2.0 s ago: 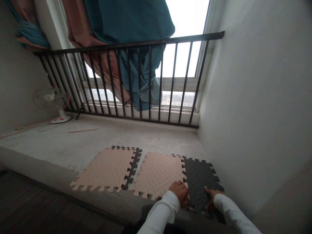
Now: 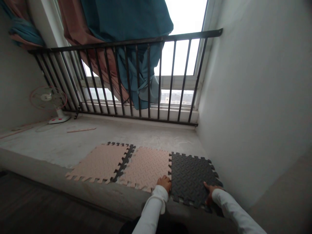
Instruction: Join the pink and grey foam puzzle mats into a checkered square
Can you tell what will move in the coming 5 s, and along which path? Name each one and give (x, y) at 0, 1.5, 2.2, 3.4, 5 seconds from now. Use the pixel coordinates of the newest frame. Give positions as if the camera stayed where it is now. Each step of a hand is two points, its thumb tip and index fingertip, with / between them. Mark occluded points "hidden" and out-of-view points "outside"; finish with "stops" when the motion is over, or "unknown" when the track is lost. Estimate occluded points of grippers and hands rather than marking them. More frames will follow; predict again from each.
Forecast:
left hand: (171, 186)/(172, 187) (169, 187)/(171, 188) (171, 184)/(171, 174) (173, 164)/(171, 159) (117, 170)/(121, 169)

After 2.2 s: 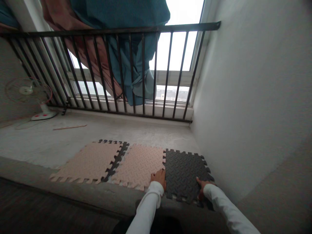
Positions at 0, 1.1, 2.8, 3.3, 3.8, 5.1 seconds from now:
pink foam puzzle mat: (90, 162) (90, 162) (93, 161) (170, 146) (180, 154) (181, 142)
left hand: (165, 181)/(165, 171) (168, 160)/(165, 156) (108, 169)/(113, 168) (185, 154)/(186, 146) (157, 181)/(152, 167) (157, 181)/(152, 168)

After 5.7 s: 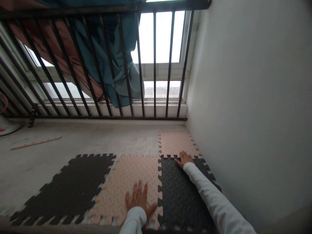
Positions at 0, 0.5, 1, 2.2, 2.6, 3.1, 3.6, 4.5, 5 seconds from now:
grey foam puzzle mat: (72, 186) (72, 186) (72, 186) (133, 145) (142, 143) stops
left hand: (153, 203)/(146, 184) (153, 204)/(146, 184) (154, 204)/(147, 183) (151, 151)/(154, 146) (158, 152)/(162, 148) (159, 155)/(163, 150) (159, 155)/(162, 152) (162, 155)/(162, 148) (159, 154)/(156, 146)
right hand: (174, 160)/(180, 153) (165, 161)/(170, 154) (163, 159)/(165, 154) (180, 166)/(183, 159) stops

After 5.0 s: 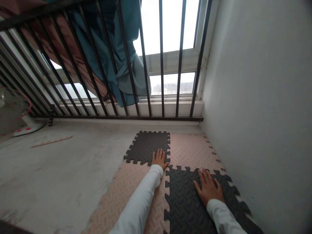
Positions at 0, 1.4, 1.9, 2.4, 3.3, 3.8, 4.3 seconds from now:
left hand: (167, 163)/(164, 153) (136, 168)/(130, 159) (137, 167)/(134, 159) unknown
right hand: (195, 182)/(198, 172) (196, 182)/(199, 172) (184, 163)/(189, 156) (159, 145)/(164, 142) (163, 141)/(167, 135) (162, 138)/(160, 141) (191, 156)/(182, 151)

